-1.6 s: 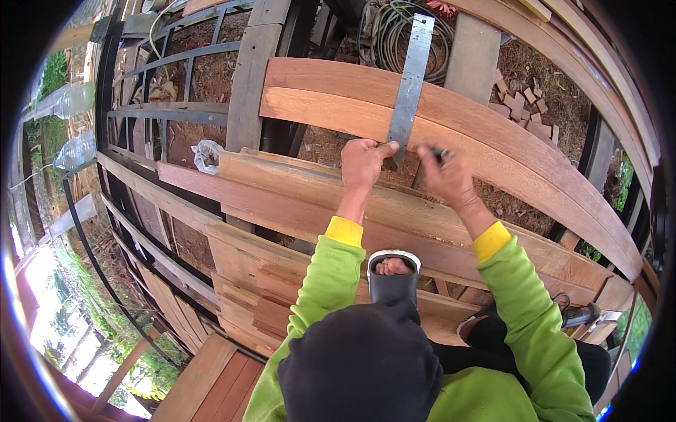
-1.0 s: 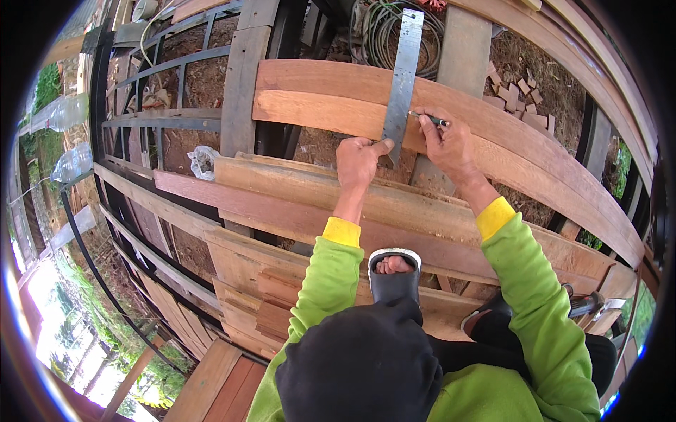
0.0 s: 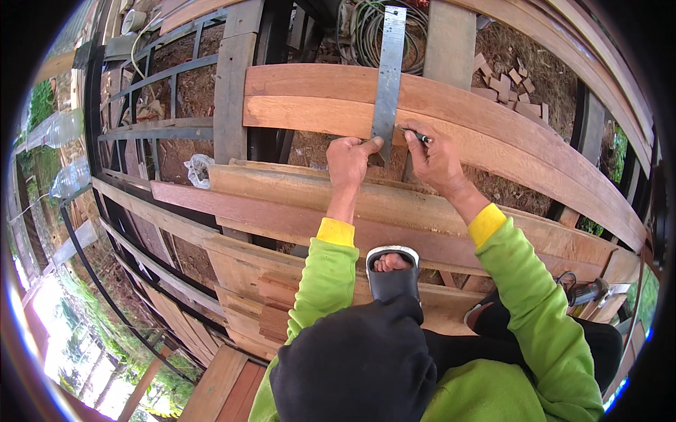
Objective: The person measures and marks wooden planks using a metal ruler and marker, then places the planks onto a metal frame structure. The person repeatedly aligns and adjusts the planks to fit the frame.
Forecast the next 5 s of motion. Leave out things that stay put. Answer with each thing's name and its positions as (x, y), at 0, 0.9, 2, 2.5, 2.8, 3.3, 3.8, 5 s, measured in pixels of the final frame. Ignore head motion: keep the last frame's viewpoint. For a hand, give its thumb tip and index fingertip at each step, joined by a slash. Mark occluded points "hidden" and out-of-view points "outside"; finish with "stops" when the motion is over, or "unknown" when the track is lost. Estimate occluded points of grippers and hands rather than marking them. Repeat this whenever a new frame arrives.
metal try square ruler: (388, 82) (381, 94) (287, 165) (272, 203) (274, 220) (277, 219) (281, 225) (281, 225)
long light orange plank: hidden outside outside outside outside outside outside (554, 58)
left hand: (376, 145)/(372, 150) (354, 136)/(352, 149) (290, 212)/(271, 213) (311, 235)/(290, 244) (321, 237)/(300, 243) (313, 254)/(280, 251) (277, 323)/(251, 325) outside
right hand: (409, 136)/(405, 127) (561, 92)/(556, 79) (571, 230)/(572, 222) (578, 193)/(577, 183) (584, 172)/(583, 164) (589, 85)/(587, 70) (564, 33)/(563, 3) (626, 120)/(637, 111)

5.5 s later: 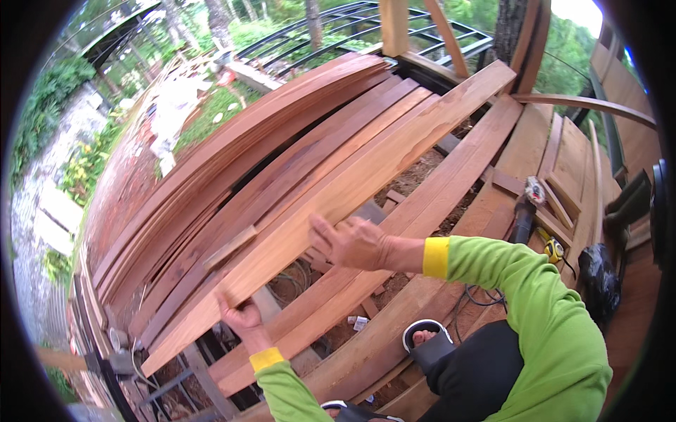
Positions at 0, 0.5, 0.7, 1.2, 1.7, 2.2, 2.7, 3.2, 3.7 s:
black marker: hidden hidden hidden hidden (360, 210) (353, 231) (363, 229) (370, 224) (374, 222)
long light orange plank: (322, 209) (280, 270) (284, 278) (276, 281) (303, 251) (334, 237) (329, 245) (308, 269) (308, 272)
left hand: (215, 293)/(219, 277) (256, 302)/(236, 286) (260, 298)/(248, 283) (253, 293)/(252, 287) (250, 289)/(254, 280) (246, 302)/(254, 290) (265, 300)/(267, 291) (285, 298)/(275, 291) (287, 296)/(282, 290)
right hand: (331, 243)/(321, 227) (346, 237)/(321, 214) (356, 244)/(325, 219) (363, 242)/(339, 215) (366, 225)/(342, 198) (362, 238)/(341, 214) (369, 235)/(348, 209) (375, 230)/(357, 209) (380, 233)/(357, 209)

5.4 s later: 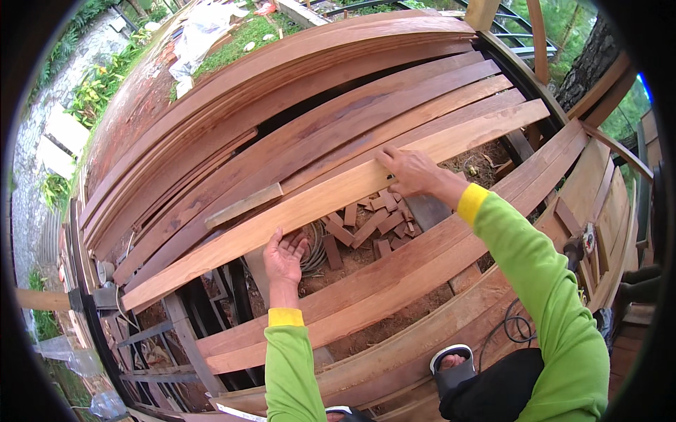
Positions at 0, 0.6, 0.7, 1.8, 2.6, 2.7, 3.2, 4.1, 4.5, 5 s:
black marker: (390, 176) hidden hidden hidden hidden hidden hidden (484, 225) hidden hidden
long light orange plank: (333, 194) (323, 209) (324, 210) (325, 166) stops
long reddish-brown plank: (259, 63) (259, 63) (259, 63) (214, 120) (294, 247) (282, 256) (250, 335) (379, 259) (390, 248) (397, 239)
left hand: (282, 232)/(285, 228) (300, 249)/(264, 246) (301, 248)/(264, 245) (302, 245)/(270, 242) (239, 217)/(266, 198) (233, 243)/(266, 217) (149, 347)/(158, 302) (190, 333)/(206, 292) (219, 340)/(233, 302) (220, 337)/(227, 315)
right hand: (396, 185)/(385, 157) (392, 164)/(380, 148) (390, 162)/(379, 146) (323, 96)/(306, 80) (427, 328)/(440, 288) (443, 336)/(453, 301) (455, 329)/(464, 303) (485, 239)/(485, 195) (432, 265)/(421, 233) (443, 249)/(434, 222)

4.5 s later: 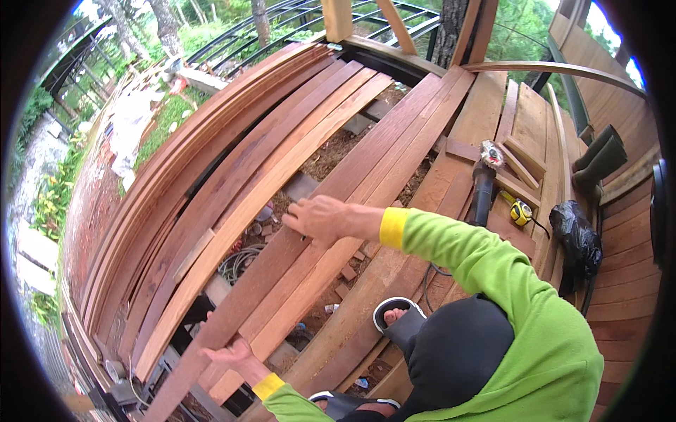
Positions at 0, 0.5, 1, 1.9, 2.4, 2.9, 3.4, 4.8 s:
long reddish-brown plank: (290, 243) (297, 235) (306, 215) (321, 200) (309, 210) (308, 214) (311, 210) (321, 199)
left hand: (195, 352)/(199, 322) (201, 357)/(202, 339) (197, 368)/(195, 349) (209, 327)/(216, 316) (216, 307)/(224, 298) (212, 326)/(221, 318) (218, 319)/(226, 316) (246, 277)/(239, 278)
right hand: (317, 239)/(295, 219) (326, 225)/(307, 208) (348, 185)/(326, 172) (373, 149)/(362, 138) (329, 207)/(309, 189) (325, 209)/(313, 190) (329, 203)/(320, 183) (334, 201)/(321, 175)

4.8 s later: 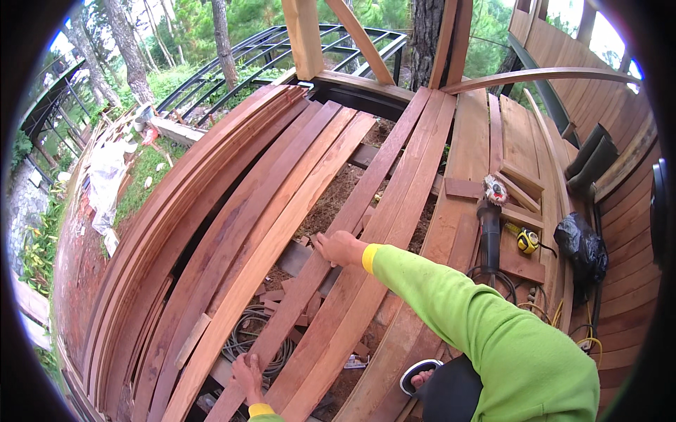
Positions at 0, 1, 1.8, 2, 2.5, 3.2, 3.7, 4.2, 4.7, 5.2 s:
long reddish-brown plank: (319, 264) (323, 262) (323, 263) (324, 264) (324, 263) (287, 327) (290, 328) (294, 328) (303, 315) (333, 262)
left hand: (254, 356)/(246, 356) (254, 350)/(252, 354) (256, 351)/(253, 354) (255, 351)/(253, 354) (259, 350)/(256, 348) (267, 342)/(263, 342) (268, 344)/(265, 343) (273, 345)/(270, 344) (275, 348)/(266, 345) (292, 358)/(263, 350)
right hand: (334, 266)/(315, 240) (339, 258)/(321, 234) (333, 267)/(323, 237) (333, 268)/(324, 237) (336, 263)/(328, 237) (347, 246)/(329, 224) (347, 246)/(329, 225) (348, 247)/(333, 226) (349, 259)/(343, 243) (338, 270)/(331, 242)

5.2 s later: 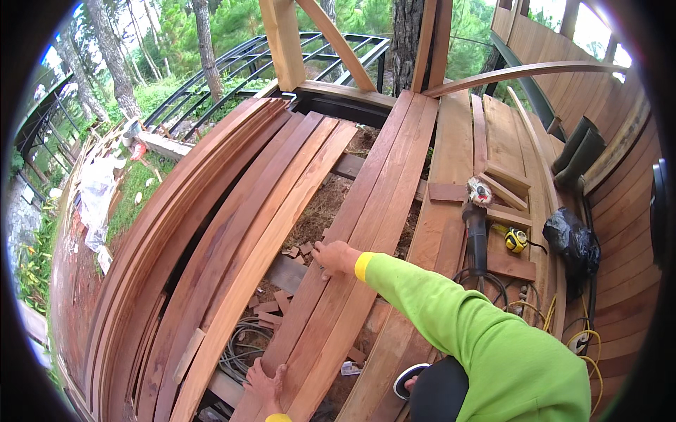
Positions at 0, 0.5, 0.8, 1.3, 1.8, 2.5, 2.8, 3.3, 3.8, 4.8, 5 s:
left hand: (286, 367)/(257, 361) (284, 367)/(256, 361) (284, 367)/(257, 362) (282, 369)/(257, 362) (284, 368)/(257, 362) (283, 367)/(260, 358) (281, 368)/(259, 359) (285, 367)/(261, 356) (280, 367)/(258, 349) (281, 362)/(255, 352) (272, 356)/(257, 355)

